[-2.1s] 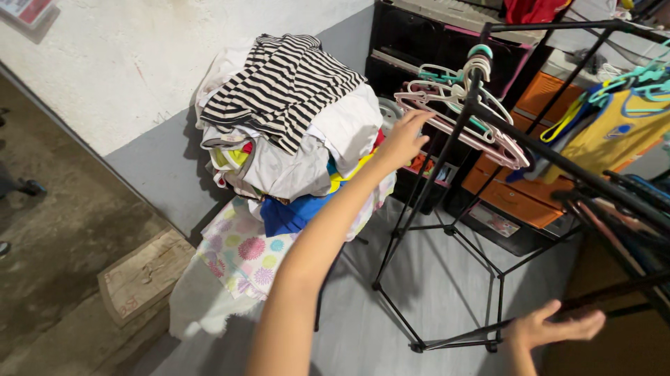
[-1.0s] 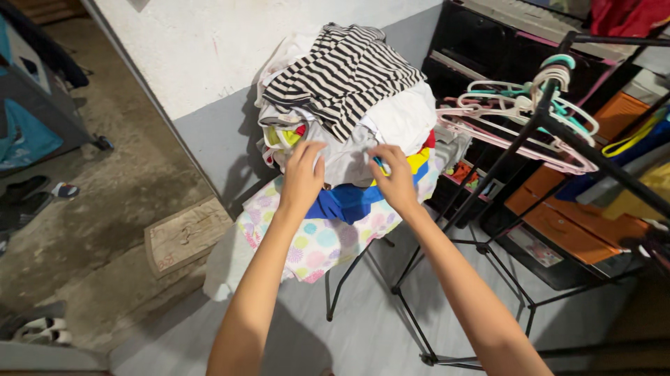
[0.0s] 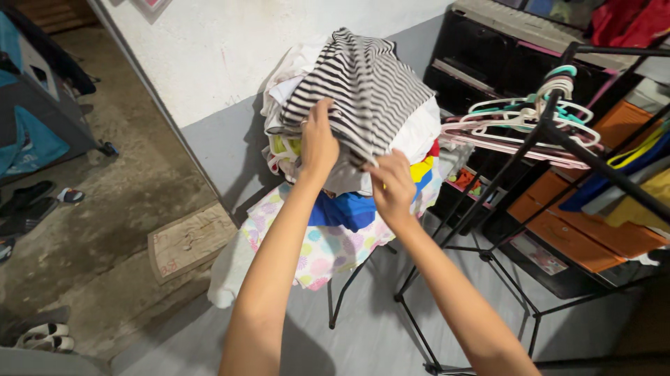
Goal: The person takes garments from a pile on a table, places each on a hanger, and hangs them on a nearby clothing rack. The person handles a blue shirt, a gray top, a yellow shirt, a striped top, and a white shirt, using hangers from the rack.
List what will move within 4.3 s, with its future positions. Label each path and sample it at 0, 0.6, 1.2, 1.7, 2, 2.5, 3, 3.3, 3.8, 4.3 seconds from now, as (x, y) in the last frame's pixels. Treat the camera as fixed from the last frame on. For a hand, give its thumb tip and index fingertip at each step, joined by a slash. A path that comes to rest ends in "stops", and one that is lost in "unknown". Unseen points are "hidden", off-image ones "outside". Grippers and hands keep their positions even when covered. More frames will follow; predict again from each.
black and white striped top: (358, 96) (380, 172) (385, 225) (404, 274) (423, 276) (424, 293) (410, 290) (416, 303) (401, 302) (420, 296)
left hand: (327, 132)/(328, 104) (363, 246)/(369, 237) (376, 216)/(381, 219) (397, 222)/(398, 232) (426, 239)/(433, 238) (425, 252)/(430, 246) (420, 250)/(420, 258) (416, 250)/(417, 256) (427, 268)/(415, 262) (367, 273)/(364, 263)
right hand: (370, 171)/(370, 168) (429, 177)/(410, 172) (406, 276)/(401, 267) (431, 312)/(432, 311) (444, 272)/(447, 260) (448, 268)/(447, 265) (421, 271)/(427, 266) (422, 266)/(430, 256) (431, 257)/(428, 256) (475, 253)/(469, 253)

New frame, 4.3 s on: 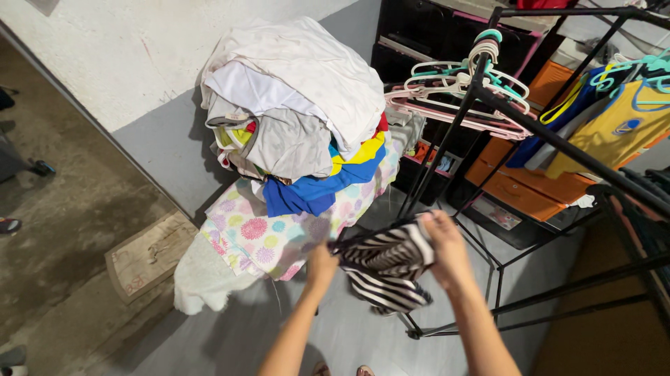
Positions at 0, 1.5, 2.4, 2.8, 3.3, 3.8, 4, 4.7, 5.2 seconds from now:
black and white striped top: (385, 266) (379, 272) (388, 270) (364, 250) (383, 264) (388, 264) (388, 247) (374, 279) (366, 273)
left hand: (336, 254)/(332, 246) (385, 265)/(355, 233) (285, 241)/(298, 238) (355, 220)/(373, 221) (371, 237)/(360, 221) (315, 265)/(308, 258) (292, 261)/(297, 238) (327, 212)/(331, 197) (352, 231)/(359, 210)
right hand: (429, 217)/(424, 218) (395, 258)/(396, 258) (487, 238)/(481, 238) (425, 266)/(436, 238) (412, 242)/(410, 227) (479, 229)/(469, 226) (477, 237)/(466, 228) (463, 247)/(459, 253) (424, 263)/(428, 247)

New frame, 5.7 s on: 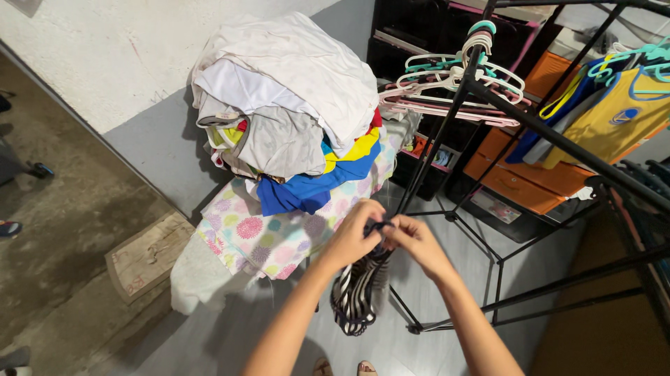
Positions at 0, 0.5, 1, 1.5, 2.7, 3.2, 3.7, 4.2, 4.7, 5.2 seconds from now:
black and white striped top: (359, 287) (406, 275) (381, 269) (326, 271) (359, 256) (352, 249) (358, 247) (351, 252) (345, 246) (338, 255)
black plastic hanger: hidden hidden hidden (621, 230) outside (659, 244) (648, 268) (636, 293) (623, 321) (507, 198)
left hand: (376, 234)/(377, 215) (363, 281)/(360, 282) (349, 212)/(354, 218) (337, 202)/(348, 203) (358, 185)/(369, 184) (352, 181)/(363, 179) (356, 178)/(367, 177) (353, 177)/(365, 174) (347, 177)/(361, 174) (347, 186)/(346, 171)
right hand: (385, 231)/(383, 233) (436, 206)/(428, 205) (440, 246)/(442, 238) (621, 269)/(622, 261) (658, 301)/outside outside outside outside (665, 345)/outside (570, 269)/(580, 248)

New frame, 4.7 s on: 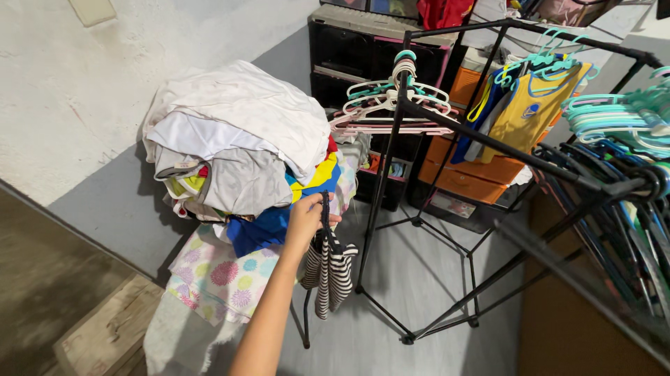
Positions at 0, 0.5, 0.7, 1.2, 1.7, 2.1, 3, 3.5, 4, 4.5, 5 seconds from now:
black and white striped top: (329, 269) (309, 299) (300, 307) (279, 298) (314, 295) (352, 292) (328, 315) (314, 317) (316, 298) (345, 304) (343, 297)
black plastic hanger: (576, 284) (457, 207) (408, 206) (390, 204) (389, 219) (400, 221) (415, 239) (356, 235) (307, 242) (342, 241) (349, 237)
left hand: (320, 204)/(332, 198) (322, 211)/(319, 197) (309, 208)/(303, 193) (292, 210)/(292, 196) (322, 227)/(322, 216) (335, 230)/(337, 214) (333, 237)/(331, 233) (300, 242)/(295, 237) (262, 255)/(256, 252) (294, 247)/(287, 245) (297, 246)/(289, 244)
right hand: (611, 296)/(616, 286) (524, 247)/(527, 227) (475, 221)/(475, 208) (451, 206)/(448, 201) (430, 219)/(426, 213) (431, 219)/(431, 212) (345, 267)/(337, 269) (348, 270)/(346, 260) (399, 221)/(397, 208) (394, 223)/(390, 209) (491, 233)/(514, 235)

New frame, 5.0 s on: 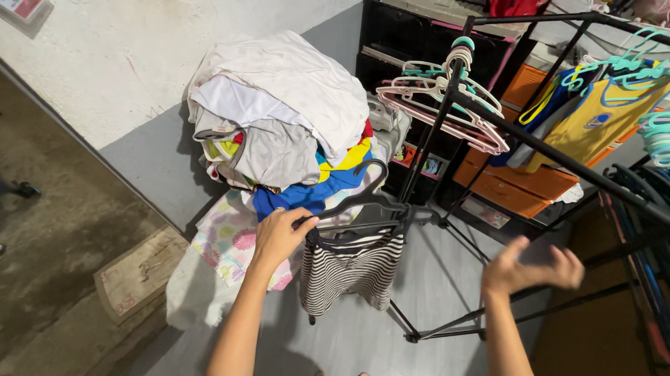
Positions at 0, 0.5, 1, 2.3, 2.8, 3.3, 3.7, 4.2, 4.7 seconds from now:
black and white striped top: (352, 269) (384, 241) (454, 239) (424, 216) stops
black plastic hanger: (366, 211) (418, 209) (463, 212) (477, 170) (453, 173) stops
black metal clothing rack: (508, 127) (508, 127) (508, 127) (514, 134) (513, 135) (495, 133) (489, 135) (479, 121) (479, 121)
left hand: (317, 219)/(309, 216) (366, 177)/(357, 186) (418, 164)/(410, 168) (443, 136)/(439, 128) (437, 137)/(434, 131) (421, 138)/(417, 133) (417, 136)/(413, 130) (388, 152)/(388, 137) (292, 148)/(293, 137)
right hand: (521, 240)/(548, 245) (584, 265)/(599, 267) (560, 270)/(581, 263) (429, 236)/(463, 207) (579, 252)/(620, 262) (569, 251)/(604, 250) (559, 250)/(592, 249) (488, 229)/(521, 231) (344, 211)/(346, 201)

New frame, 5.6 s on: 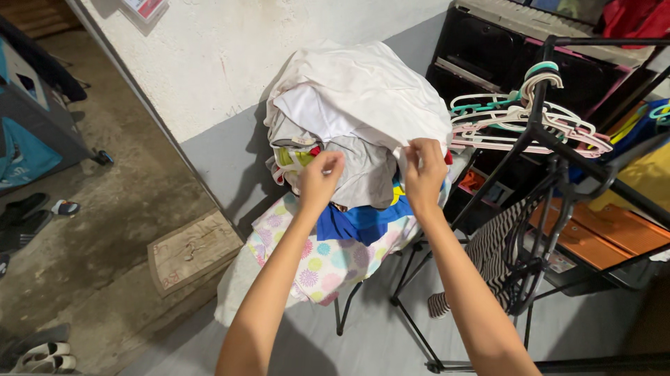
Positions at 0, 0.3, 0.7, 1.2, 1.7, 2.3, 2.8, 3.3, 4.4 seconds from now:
white shirt: (372, 96) (372, 109) (371, 169) (364, 226) (364, 297) (416, 282) (427, 288) (425, 277) (397, 276)
left hand: (342, 159)/(343, 155) (337, 123)/(349, 123) (317, 122)/(318, 118) (378, 203)/(364, 196) (394, 264)/(402, 239) (410, 241)/(401, 234) (422, 231)/(419, 233) (408, 225)/(416, 228) (394, 244)/(388, 219)
right hand: (408, 149)/(412, 147) (388, 204)/(386, 200) (373, 324)/(368, 322) (404, 287)/(409, 273) (409, 261)/(401, 242) (428, 241)/(420, 239) (433, 246)/(428, 247) (455, 231)/(459, 238) (418, 254)/(414, 248)

